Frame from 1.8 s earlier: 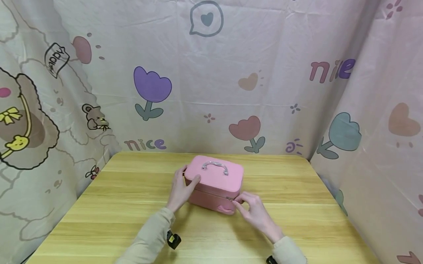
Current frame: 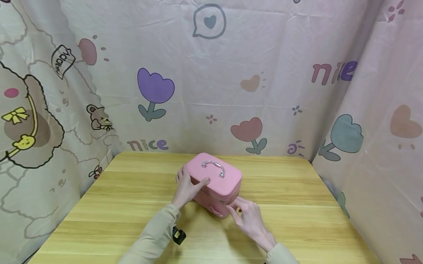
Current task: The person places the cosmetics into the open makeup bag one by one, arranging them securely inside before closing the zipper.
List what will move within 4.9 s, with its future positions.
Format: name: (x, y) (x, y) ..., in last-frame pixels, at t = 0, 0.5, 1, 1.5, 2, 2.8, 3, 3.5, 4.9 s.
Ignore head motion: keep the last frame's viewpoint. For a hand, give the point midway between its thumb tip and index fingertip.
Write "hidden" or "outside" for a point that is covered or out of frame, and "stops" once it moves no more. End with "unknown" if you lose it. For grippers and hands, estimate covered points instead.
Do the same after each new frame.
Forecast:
left hand: (192, 173) (192, 173) (192, 173) (192, 172) (189, 172) (195, 171) (199, 173) (200, 175) (203, 178)
right hand: (224, 211) (230, 210) (236, 205) (237, 203) (232, 203) (226, 206) (226, 207) (223, 209) (234, 206)

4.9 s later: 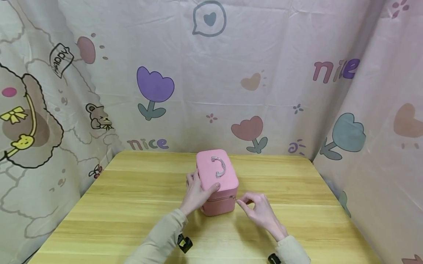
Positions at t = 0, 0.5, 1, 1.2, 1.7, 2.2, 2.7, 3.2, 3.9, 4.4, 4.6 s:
right hand: (235, 206) (227, 208) (223, 208) (223, 208) (226, 208) (232, 207) (237, 201) (238, 200) (239, 203) (239, 194) (236, 188)

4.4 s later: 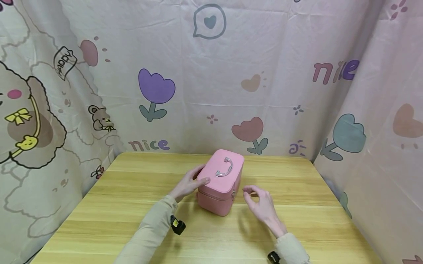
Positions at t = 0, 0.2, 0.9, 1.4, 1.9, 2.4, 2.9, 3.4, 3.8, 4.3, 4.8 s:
right hand: (240, 194) (237, 188) (232, 187) (230, 184) (230, 183) (233, 182) (232, 183) (236, 183) (244, 183) (247, 182) (247, 181)

